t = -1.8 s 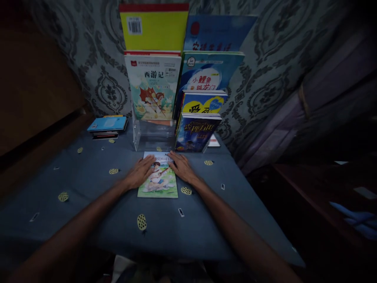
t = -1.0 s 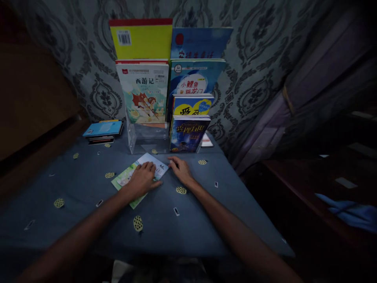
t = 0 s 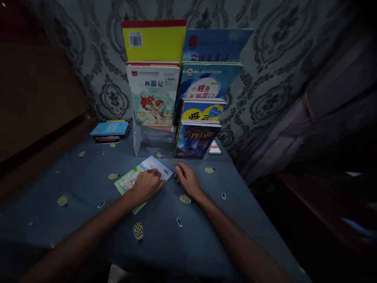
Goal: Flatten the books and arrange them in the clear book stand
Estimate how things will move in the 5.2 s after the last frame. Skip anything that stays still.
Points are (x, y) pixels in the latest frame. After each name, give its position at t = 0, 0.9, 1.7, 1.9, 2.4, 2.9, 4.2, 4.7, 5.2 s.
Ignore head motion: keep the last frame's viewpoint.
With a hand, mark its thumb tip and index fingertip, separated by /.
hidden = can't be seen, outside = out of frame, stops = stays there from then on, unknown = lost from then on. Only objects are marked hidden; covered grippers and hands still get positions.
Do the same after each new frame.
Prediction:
book with boy playing guitar on cover: (143, 182) (151, 181) (150, 178) (150, 179) (150, 179) (149, 180) (153, 181) (154, 177) (158, 167)
left hand: (162, 179)/(159, 178) (149, 172)/(144, 167) (156, 202)/(161, 193) (155, 199)/(160, 193) (158, 189)/(162, 182) (162, 170)/(166, 162) unknown
right hand: (176, 167)/(170, 165) (163, 162)/(157, 159) (165, 178)/(160, 172) (164, 181)/(160, 173) (161, 202)/(162, 172) (160, 201)/(161, 176) (156, 191)/(156, 176) (166, 169)/(164, 163) (172, 170)/(170, 166)

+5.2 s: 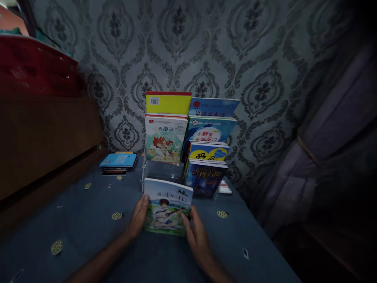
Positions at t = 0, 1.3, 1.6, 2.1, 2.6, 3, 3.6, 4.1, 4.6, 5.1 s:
book with boy playing guitar on cover: (167, 209) (161, 157) (161, 157) (162, 157) (161, 157) (162, 160) stops
left hand: (147, 195)/(152, 197) (148, 150)/(149, 152) (147, 152)/(147, 150) (147, 153)/(147, 144) (148, 150)/(147, 144) (145, 147)/(145, 143) (138, 144)/(142, 142) (124, 158)/(123, 156) (135, 169)/(131, 160) (120, 172)/(125, 166)
right hand: (183, 215)/(179, 208) (176, 159)/(171, 155) (174, 161)/(175, 149) (173, 163)/(174, 151) (174, 162)/(174, 151) (176, 160)/(176, 149) (176, 158)/(175, 147) (175, 158)/(175, 146) (178, 155)/(178, 142) (174, 158)/(172, 144)

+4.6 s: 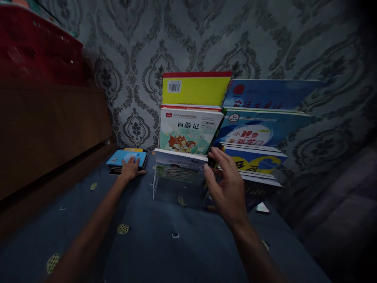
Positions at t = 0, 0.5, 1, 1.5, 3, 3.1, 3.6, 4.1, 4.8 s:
light blue book with girl in straw hat on cover: (127, 159) (119, 164) (107, 202) outside (159, 267) (160, 266) (159, 266) (157, 270) (153, 272)
left hand: (144, 170)/(139, 159) (126, 173)/(132, 166) (109, 215)/(125, 202) outside (143, 248)/(148, 238) (146, 239)/(151, 226) (168, 237)/(174, 222) outside (137, 252)/(144, 237)
right hand: (206, 165)/(207, 146) (208, 175)/(205, 153) (140, 230)/(131, 216) (141, 268)/(137, 246) (172, 221)/(165, 208) (177, 222)/(171, 210) (179, 222)/(172, 210) (178, 222)/(173, 208) (175, 225)/(171, 211)

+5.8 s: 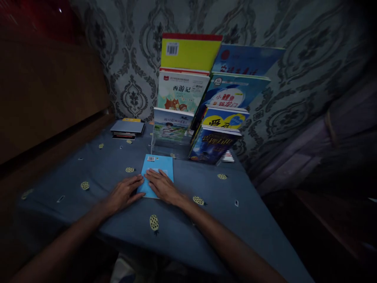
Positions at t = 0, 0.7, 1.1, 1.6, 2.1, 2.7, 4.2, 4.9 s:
light blue book with girl in straw hat on cover: (157, 175) (157, 177) (158, 189) (160, 189) (164, 195) (179, 167) (165, 183) (166, 179)
left hand: (142, 194)/(145, 182) (143, 198)/(145, 183) (139, 236)/(147, 207) (142, 220)/(147, 196) (143, 204)/(153, 191) (161, 151)/(157, 163) (154, 166)/(159, 162) (155, 164)/(159, 160)
right hand: (149, 183)/(142, 175) (168, 190)/(163, 178) (169, 251)/(163, 213) (168, 231)/(166, 201) (174, 237)/(170, 207) (181, 178)/(176, 173) (180, 170)/(174, 161) (180, 167)/(176, 158)

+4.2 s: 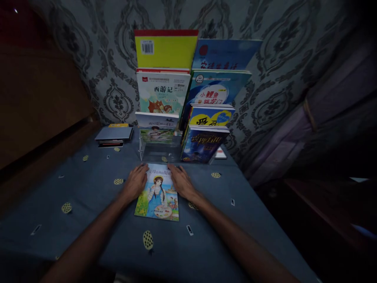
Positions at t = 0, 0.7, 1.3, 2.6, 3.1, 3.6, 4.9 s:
left hand: (144, 174)/(150, 169) (145, 172)/(149, 166) (141, 196)/(147, 190) (168, 189)/(177, 186) (169, 215)/(181, 213) (151, 215)/(163, 207) (150, 188)/(148, 176)
right hand: (172, 175)/(165, 165) (172, 171)/(167, 162) (171, 172)/(166, 163) (177, 172)/(171, 160) (172, 180)/(167, 170) (167, 224)/(158, 207) (164, 180)/(165, 169)

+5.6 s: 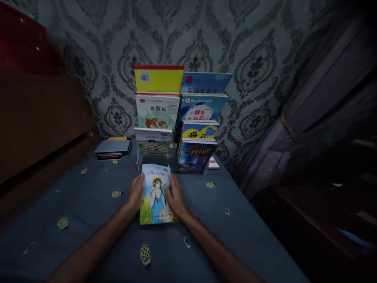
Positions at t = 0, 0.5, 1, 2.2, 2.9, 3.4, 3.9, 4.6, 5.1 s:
light blue book with girl in straw hat on cover: (157, 194) (153, 177) (154, 185) (156, 138) stops
left hand: (146, 172)/(146, 175) (136, 160)/(140, 162) (136, 171)/(143, 173) (143, 139)/(143, 131) (141, 138)/(143, 136) (142, 135)/(145, 138) (142, 135)/(144, 135) (142, 134)/(139, 126) (142, 134)/(142, 128)
right hand: (164, 185)/(168, 175) (166, 177)/(162, 171) (168, 186)/(164, 180) (169, 138)/(167, 136) (170, 142)/(166, 141) (171, 141)/(168, 136) (170, 142)/(168, 136) (169, 143)/(166, 139) (169, 144)/(167, 139)

